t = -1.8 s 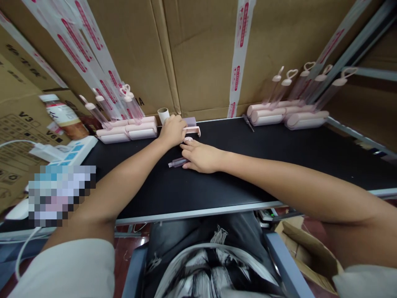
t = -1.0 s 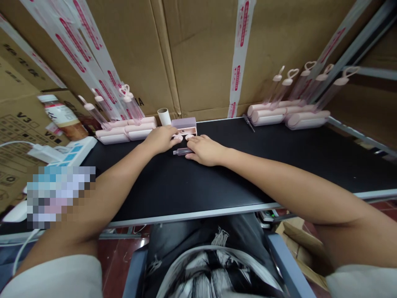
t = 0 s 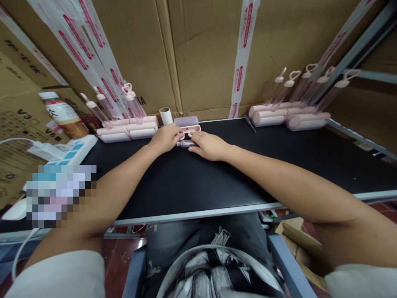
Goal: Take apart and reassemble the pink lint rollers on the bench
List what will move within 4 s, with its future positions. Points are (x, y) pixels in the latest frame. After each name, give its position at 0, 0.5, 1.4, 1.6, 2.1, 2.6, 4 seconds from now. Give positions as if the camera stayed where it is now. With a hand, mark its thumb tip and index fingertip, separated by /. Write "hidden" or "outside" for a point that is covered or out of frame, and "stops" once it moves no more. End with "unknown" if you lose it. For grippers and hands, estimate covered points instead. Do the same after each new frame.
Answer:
clear pink roller handle: (185, 143) (191, 134) (184, 133) (178, 132) (179, 132) (149, 121) (149, 114)
pink heart handle tip: hidden hidden (199, 143) (195, 135) (196, 139) (204, 131) (203, 147)
left hand: (183, 134)/(182, 136) (195, 135)/(194, 136) (197, 130)/(195, 130) (191, 126)/(189, 130) (175, 112)/(182, 127) (150, 97)/(155, 113) (142, 99)/(146, 117)
right hand: (190, 149)/(192, 145) (196, 146)/(201, 145) (193, 146)/(196, 148) (190, 146)/(198, 151) (192, 144)/(191, 144) (197, 138)/(193, 127) (202, 147)/(204, 149)

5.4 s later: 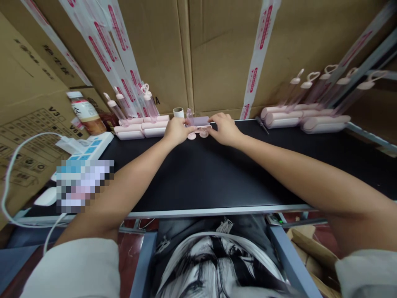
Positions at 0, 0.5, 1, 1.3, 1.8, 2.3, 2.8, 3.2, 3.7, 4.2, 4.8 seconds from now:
pink roller bracket: (285, 115) (285, 115) (285, 115) (285, 115) (260, 124) (233, 134) (203, 145) (200, 151) (202, 157) (203, 155) (209, 151)
translucent roller cover: (283, 123) (283, 123) (283, 123) (283, 123) (308, 126) (252, 183) (217, 137) (233, 115) (225, 123) (232, 121) (232, 121)
white adhesive roll: hidden hidden hidden hidden hidden hidden (214, 140) (208, 149) (211, 154) stops
clear pink roller handle: (297, 99) (297, 99) (297, 99) (304, 88) (314, 73) hidden hidden hidden hidden hidden hidden
pink heart handle tip: (311, 79) (311, 79) (311, 79) (311, 79) (331, 47) (188, 149) hidden hidden hidden hidden hidden
left hand: (194, 129)/(189, 129) (195, 132)/(188, 129) (192, 114)/(182, 106) (207, 152)/(202, 152) (208, 155)/(206, 155) (236, 194)/(244, 167) (216, 142)/(198, 136) (212, 149)/(203, 143) (213, 156)/(201, 148) (213, 156)/(204, 144) (221, 152)/(210, 153)
right hand: (207, 129)/(207, 124) (211, 131)/(209, 125) (226, 120)/(223, 113) (298, 97)/(320, 80) (293, 93)/(299, 86) (212, 168)/(206, 158) (219, 148)/(214, 126) (236, 126)/(232, 110) (234, 126)/(225, 117) (218, 127)/(214, 118) (205, 170)/(205, 157)

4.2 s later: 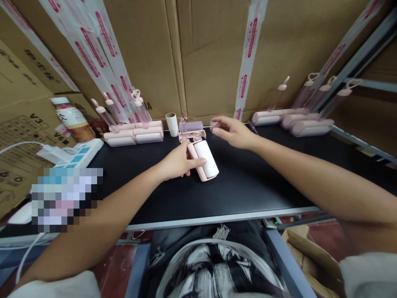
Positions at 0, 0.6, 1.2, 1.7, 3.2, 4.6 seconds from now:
pink roller bracket: (197, 161) (202, 158) (211, 153) (185, 154) (183, 177) (183, 177)
white adhesive roll: (207, 160) (203, 161) (210, 152) (215, 146) (215, 160) (213, 158)
round pink end cap: hidden hidden hidden (205, 143) (198, 158) (197, 159)
left hand: (207, 162)/(198, 149) (214, 159)/(203, 160) (216, 171)/(193, 157) (203, 175)/(199, 173) (198, 164)/(200, 153) (199, 165)/(199, 156)
right hand: (211, 132)/(208, 123) (198, 177)/(198, 163) (207, 175)/(202, 156) (209, 155)/(205, 142) (234, 164)/(216, 153) (232, 162)/(216, 159)

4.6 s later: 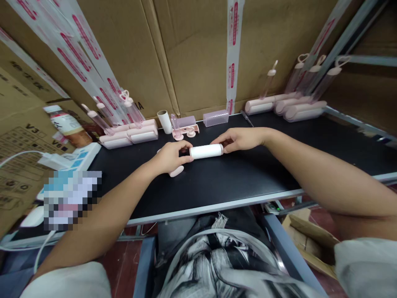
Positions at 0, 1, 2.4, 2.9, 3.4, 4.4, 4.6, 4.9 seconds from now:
pink roller bracket: (176, 171) (176, 171) (176, 171) (176, 171) (176, 171) (176, 171) (173, 163) (191, 154)
white adhesive roll: (206, 151) (207, 152) (238, 110) (230, 111) stops
round pink end cap: (222, 149) (227, 140) (223, 139) (223, 139) (223, 139) (220, 128) stops
round pink end cap: (190, 154) (192, 153) (196, 156) (196, 156) (196, 157) (211, 132) stops
clear pink roller handle: (155, 169) (155, 169) (155, 169) (155, 169) (155, 169) (155, 169) (159, 167) (181, 157)
left hand: (193, 160)/(193, 151) (193, 160)/(193, 151) (197, 162)/(197, 154) (197, 163)/(196, 156) (196, 163)/(194, 159) (191, 140)/(189, 142) (168, 167)/(156, 167) (186, 164)/(181, 160)
right hand: (225, 154)/(209, 152) (227, 145)/(223, 142) (235, 109)/(242, 96) (227, 117)/(229, 109) (229, 111)/(230, 103) (219, 128)/(215, 127) (213, 131)/(209, 131) (201, 151)/(199, 154)

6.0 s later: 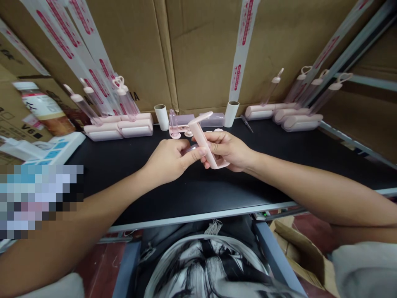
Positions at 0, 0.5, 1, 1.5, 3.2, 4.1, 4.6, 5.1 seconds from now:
pink roller bracket: (205, 145) (208, 150) (231, 115) (208, 126) (208, 127) (215, 127) stops
clear pink roller handle: (191, 150) (193, 154) (180, 149) (184, 159) (186, 159) (194, 147) (201, 138) (207, 134)
pink heart handle tip: hidden hidden hidden hidden hidden (179, 153) (183, 147) (179, 141)
left hand: (208, 151)/(195, 162) (214, 161)/(202, 172) (197, 150)/(171, 161) (201, 162)/(178, 169) (201, 162)/(179, 169) (190, 157)/(190, 149) (197, 145)/(195, 139) unknown
right hand: (203, 146)/(197, 150) (206, 153)/(201, 157) (226, 114)/(228, 114) (216, 123)/(215, 124) (209, 119)/(205, 119) (196, 146)/(202, 146) (213, 129)/(211, 132) (221, 126)/(217, 122)

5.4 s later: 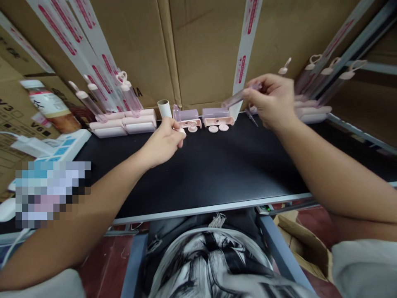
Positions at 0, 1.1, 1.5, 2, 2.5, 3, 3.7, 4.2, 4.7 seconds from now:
clear pink roller handle: (241, 96) (234, 108) (233, 107) (230, 109) stops
pink lint roller with heart handle: (312, 114) (312, 114) (312, 114) (312, 114) (310, 107) (209, 132) (247, 103) (219, 121) (163, 135)
translucent roller cover: (311, 118) (311, 118) (311, 118) (311, 118) (309, 113) (205, 138) (186, 139) (190, 136) (191, 140)
left hand: (187, 131)/(180, 131) (215, 123)/(213, 124) (217, 120)/(214, 116) (196, 148)/(192, 149) (194, 157)/(190, 159) (219, 159)/(210, 144) (184, 146)/(179, 131) (198, 139)/(187, 117) (174, 130)/(163, 115)
right hand: (239, 92)/(244, 92) (222, 110)/(227, 112) (220, 111)/(226, 113) (329, 70)/(377, 46) (320, 92)/(327, 89) (228, 108)/(228, 120) (275, 72)/(267, 92) (243, 95)/(234, 110) (224, 115)/(208, 128)

